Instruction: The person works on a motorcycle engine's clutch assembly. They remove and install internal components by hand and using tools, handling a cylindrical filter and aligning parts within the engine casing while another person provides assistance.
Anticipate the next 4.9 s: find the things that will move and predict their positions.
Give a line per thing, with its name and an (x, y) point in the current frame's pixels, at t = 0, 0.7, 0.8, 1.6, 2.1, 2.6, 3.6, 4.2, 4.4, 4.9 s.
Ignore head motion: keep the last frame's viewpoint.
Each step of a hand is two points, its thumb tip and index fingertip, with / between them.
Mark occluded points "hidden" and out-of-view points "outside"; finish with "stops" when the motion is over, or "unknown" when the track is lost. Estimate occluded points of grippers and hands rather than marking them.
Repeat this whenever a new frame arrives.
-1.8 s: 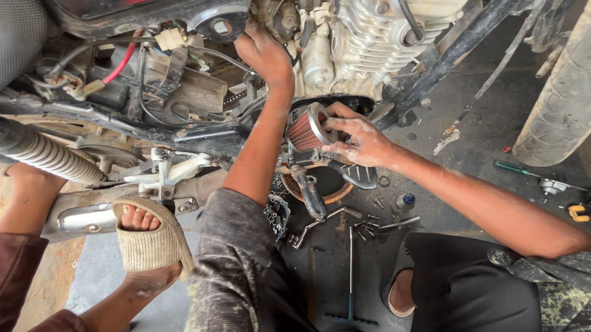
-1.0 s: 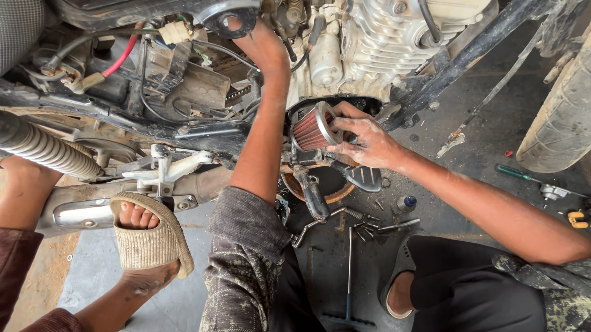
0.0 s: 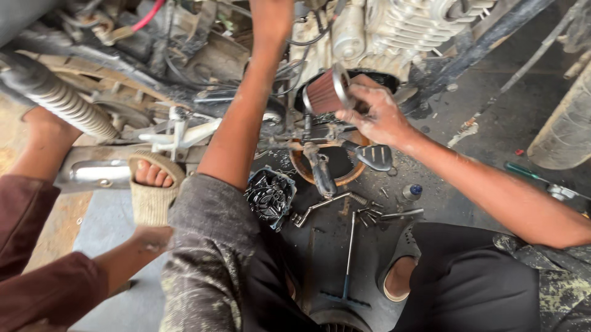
red pleated cone air filter with chrome caps: (327, 90) (246, 87) (241, 89) (235, 88) (247, 81) (230, 88) (229, 93) (262, 117) (257, 114) (251, 97)
left hand: outside (262, 111)/(231, 72) (254, 109)/(222, 71) (246, 103)/(212, 57) (262, 93)/(232, 64) (249, 101)/(216, 64) (241, 103)/(199, 62) (272, 142)/(242, 96) (268, 140)/(239, 99) (220, 107)/(199, 85)
right hand: (336, 116)/(340, 101) (302, 118)/(300, 80) (305, 120)/(302, 86) (330, 133)/(328, 115) (331, 133)/(329, 117) (333, 134)/(328, 119) (339, 128)/(334, 116) (284, 148)/(278, 81) (264, 134)/(267, 83) (250, 123)/(250, 96)

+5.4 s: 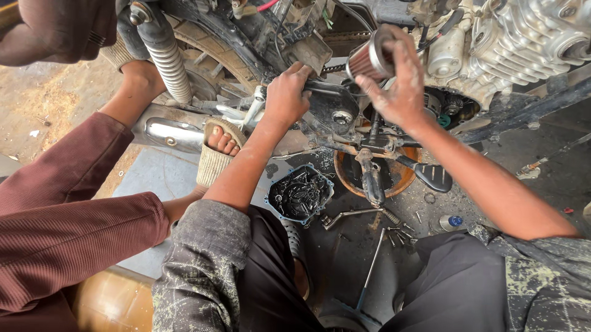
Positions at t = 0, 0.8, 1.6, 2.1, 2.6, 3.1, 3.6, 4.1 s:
red pleated cone air filter with chrome caps: (372, 57) (368, 69) (351, 77) (361, 55) (350, 152) (391, 164) (441, 188) (515, 254)
left hand: (308, 95)/(310, 75) (309, 95)/(312, 74) (309, 90)/(310, 70) (310, 94)/(311, 76) (324, 106)/(324, 84) (387, 192)/(403, 132) (439, 214)/(456, 161) (483, 234)/(506, 201)
right hand: (354, 80)/(371, 55) (343, 96)/(381, 44) (344, 96)/(363, 37) (350, 86)/(377, 29) (358, 168)/(359, 131) (396, 179)/(397, 143) (450, 205)/(454, 171) (514, 257)/(533, 239)

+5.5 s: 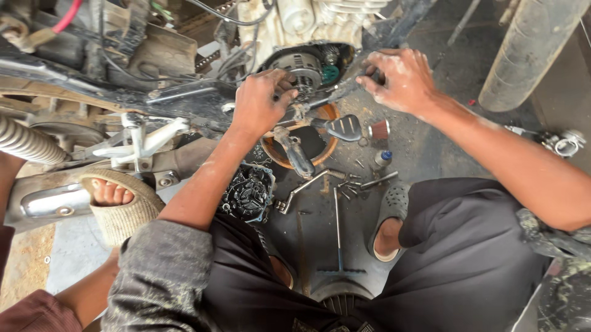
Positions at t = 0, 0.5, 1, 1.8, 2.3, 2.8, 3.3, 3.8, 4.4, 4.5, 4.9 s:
left hand: (296, 95)/(291, 81) (286, 92)/(284, 86) (288, 102)/(292, 92) (284, 108)/(292, 101) (290, 110)/(286, 107) (288, 120)/(290, 115) (291, 114)/(297, 106) (295, 113)/(296, 105) (279, 112)/(281, 106) (280, 112)/(287, 104) (283, 111)/(292, 101)
right hand: (362, 81)/(367, 66) (323, 99)/(321, 95) (315, 98)/(321, 91) (325, 95)/(320, 94) (323, 104)/(327, 97) (322, 103)/(317, 97) (324, 106)/(321, 105) (331, 109)/(330, 107) (318, 109)/(315, 101) (317, 103)/(314, 97) (319, 101)/(316, 95)

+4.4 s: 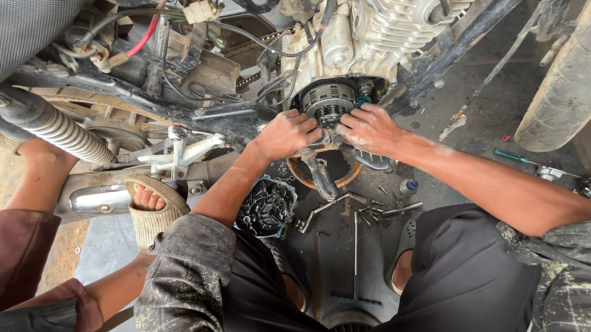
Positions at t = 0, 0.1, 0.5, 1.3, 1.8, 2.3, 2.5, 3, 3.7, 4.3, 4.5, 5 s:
left hand: (309, 138)/(311, 132) (309, 138)/(317, 131) (312, 136)/(322, 128) (320, 134)/(312, 130) (322, 129)/(313, 125) (322, 128)/(327, 122) (323, 128)/(324, 125) (324, 127)/(328, 121) (322, 123)/(321, 115) (323, 116)/(313, 111) stops
right hand: (346, 137)/(343, 129) (345, 132)/(343, 126) (347, 130)/(345, 124) (336, 137)/(349, 139) (337, 128)/(337, 133) (338, 123)/(337, 131) (341, 120)/(340, 130) (342, 120)/(339, 128) (338, 119)/(339, 124) (334, 119)/(339, 116) (334, 121)/(340, 117) (334, 126)/(339, 120)

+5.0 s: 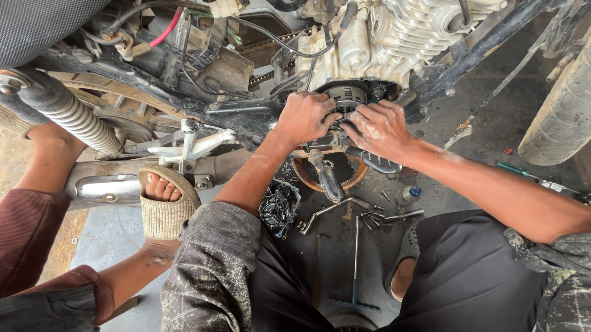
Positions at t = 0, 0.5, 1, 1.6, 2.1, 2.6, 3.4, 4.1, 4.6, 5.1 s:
left hand: (339, 116)/(328, 111) (337, 116)/(328, 109) (330, 122)/(328, 115) (339, 117)/(330, 107) (337, 117)/(329, 108) (338, 116)/(329, 108) (337, 116)/(329, 108) (334, 118)/(328, 109) (328, 131)/(331, 112) (327, 126)/(334, 109)
right hand: (347, 126)/(353, 120) (346, 121)/(351, 117) (351, 121)/(356, 120) (352, 124)/(354, 120) (351, 123)/(358, 120) (350, 124)/(355, 121) (350, 121)/(354, 118) (353, 129)/(353, 125) (357, 138)/(345, 130) (351, 136)/(343, 129)

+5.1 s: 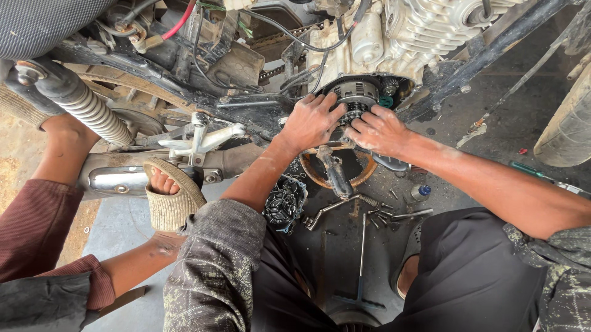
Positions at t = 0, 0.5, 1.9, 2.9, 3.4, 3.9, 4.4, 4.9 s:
left hand: (335, 124)/(342, 107) (334, 123)/(342, 108) (329, 114)/(330, 103) (330, 116)/(331, 104) (330, 116)/(331, 104) (331, 116)/(330, 105) (337, 125)/(335, 115) (347, 130)/(342, 113)
right hand: (359, 135)/(350, 128) (356, 134)/(350, 128) (359, 133)/(349, 123) (358, 134)/(354, 126) (356, 131)/(349, 122) (364, 133)/(364, 131) (367, 132)/(368, 130) (357, 125)/(361, 128)

